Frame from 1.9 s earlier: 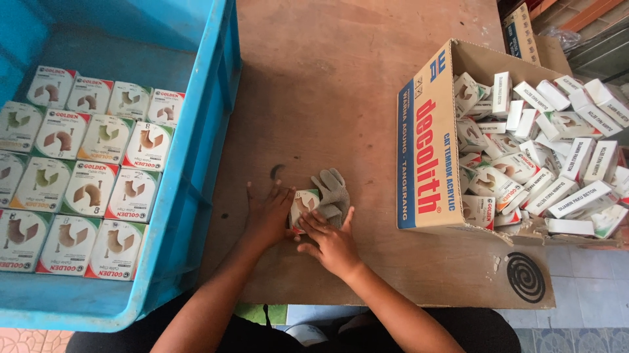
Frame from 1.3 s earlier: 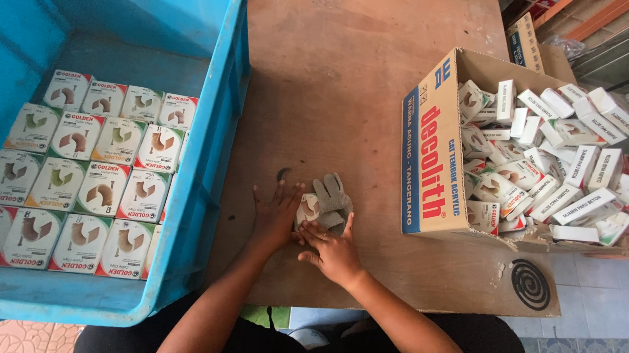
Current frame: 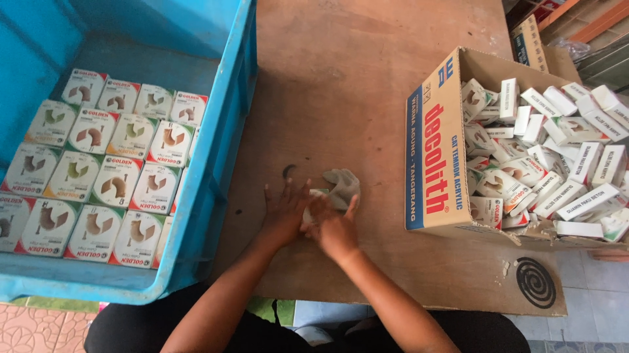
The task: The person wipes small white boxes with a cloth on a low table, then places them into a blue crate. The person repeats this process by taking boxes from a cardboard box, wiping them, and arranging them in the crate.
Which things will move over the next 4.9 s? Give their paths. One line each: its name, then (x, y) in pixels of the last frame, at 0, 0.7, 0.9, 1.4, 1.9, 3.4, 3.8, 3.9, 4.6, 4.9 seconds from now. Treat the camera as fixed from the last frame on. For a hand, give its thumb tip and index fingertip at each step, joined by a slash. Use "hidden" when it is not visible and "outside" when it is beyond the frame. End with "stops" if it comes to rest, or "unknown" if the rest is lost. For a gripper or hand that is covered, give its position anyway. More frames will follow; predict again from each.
right hand: (301, 223)/(309, 204) (293, 247)/(303, 224) (305, 235)/(311, 220) (302, 223)/(308, 199) (301, 219)/(307, 199) (309, 224)/(311, 199) (299, 234)/(304, 208) (295, 226)/(300, 200) (298, 243)/(304, 219) (294, 223)/(300, 203)

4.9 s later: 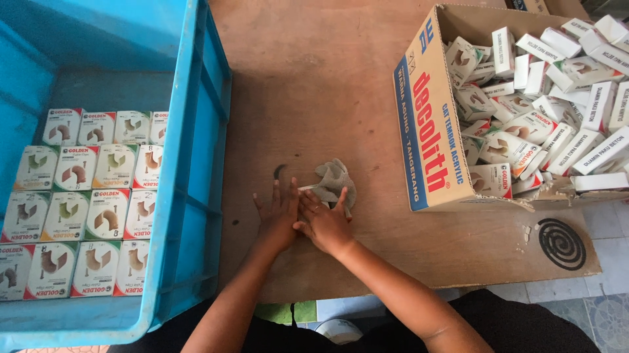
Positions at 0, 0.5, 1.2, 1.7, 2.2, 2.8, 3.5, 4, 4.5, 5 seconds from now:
small white Golden cable clip box: (307, 207) (313, 207) (317, 204) (317, 199) (311, 208) (315, 208) (312, 208) stops
grey cloth work glove: (336, 185) (340, 173) (345, 177) (345, 177) (345, 177) (343, 173) (339, 187) (339, 187) (332, 188) (335, 184)
left hand: (305, 228)/(293, 179) (309, 231)/(304, 189) (317, 225)/(314, 196) (311, 210)/(311, 195) (319, 233)/(317, 219) (318, 232)/(319, 206) (313, 238)/(308, 187) (309, 236)/(300, 185) (301, 235)/(294, 184) (309, 237)/(295, 184)
right hand: (290, 224)/(294, 203) (309, 222)/(311, 181) (326, 222)/(318, 194) (324, 202)/(315, 192) (327, 226)/(322, 223) (329, 190)/(321, 180) (323, 243)/(319, 219) (307, 257)/(308, 221) (296, 245)/(298, 218) (299, 232)/(302, 207)

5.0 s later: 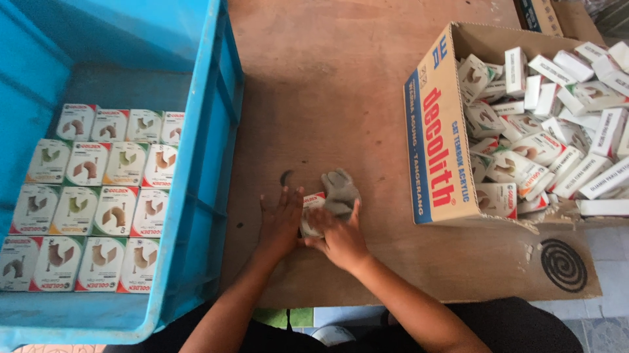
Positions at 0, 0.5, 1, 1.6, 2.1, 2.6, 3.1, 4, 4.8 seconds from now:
left hand: (312, 244)/(302, 191) (316, 250)/(305, 190) (312, 242)/(305, 191) (312, 243)/(305, 192) (304, 244)/(301, 188) (309, 242)/(301, 189) (311, 245)/(303, 191) (302, 248)/(304, 200) (299, 244)/(305, 203)
right hand: (303, 240)/(307, 214) (312, 248)/(314, 222) (304, 262)/(311, 239) (303, 223)/(308, 198) (291, 256)/(298, 226) (295, 238)/(305, 214) (321, 204)/(330, 184) (317, 248)/(312, 200) (320, 246)/(315, 200)

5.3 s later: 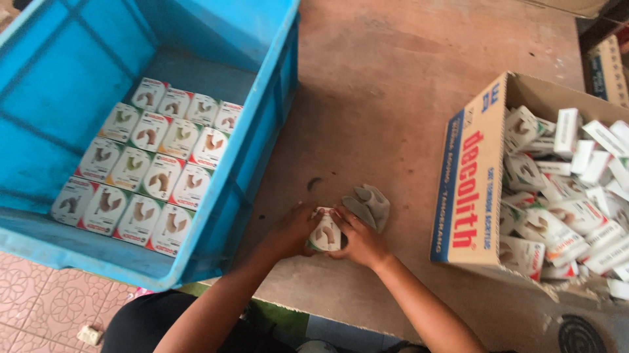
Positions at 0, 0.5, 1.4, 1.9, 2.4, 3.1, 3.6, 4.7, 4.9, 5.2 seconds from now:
small white Golden cable clip box: (325, 230) (343, 196) (266, 109) (213, 92) (205, 97) (213, 99) (209, 90) (248, 91) stops
left hand: (313, 252)/(321, 212) (332, 222)/(341, 171) (228, 138)/(240, 63) (193, 118)/(184, 52) (191, 119)/(172, 45) (194, 124)/(183, 48) (184, 97)/(181, 29) (221, 78)/(235, 64) (223, 75)/(235, 67) (227, 75)/(236, 67)
right hand: (327, 258)/(332, 212) (348, 226)/(351, 170) (261, 141)/(259, 64) (211, 111)/(195, 45) (200, 104)/(178, 37) (200, 94)/(184, 30) (202, 96)/(187, 38) (231, 99)/(242, 76) (226, 101)/(241, 76) (231, 110)/(247, 83)

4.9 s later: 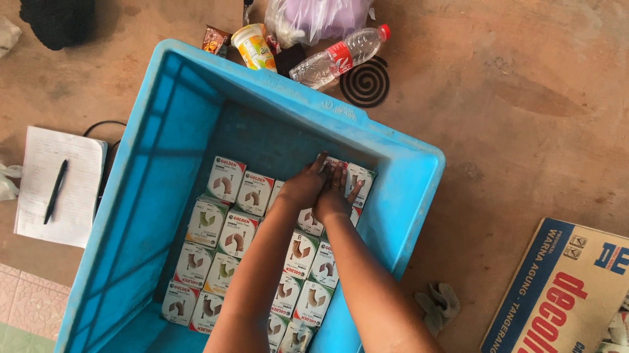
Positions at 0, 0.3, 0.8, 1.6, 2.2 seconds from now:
left hand: (318, 187)/(329, 167) (323, 190)/(331, 169) (308, 210)/(306, 164) outside/(394, 342) (446, 301)/(425, 278)
right hand: (316, 206)/(332, 168) (318, 209)/(335, 172) (320, 217)/(324, 168) outside/(431, 341) (436, 305)/(436, 288)

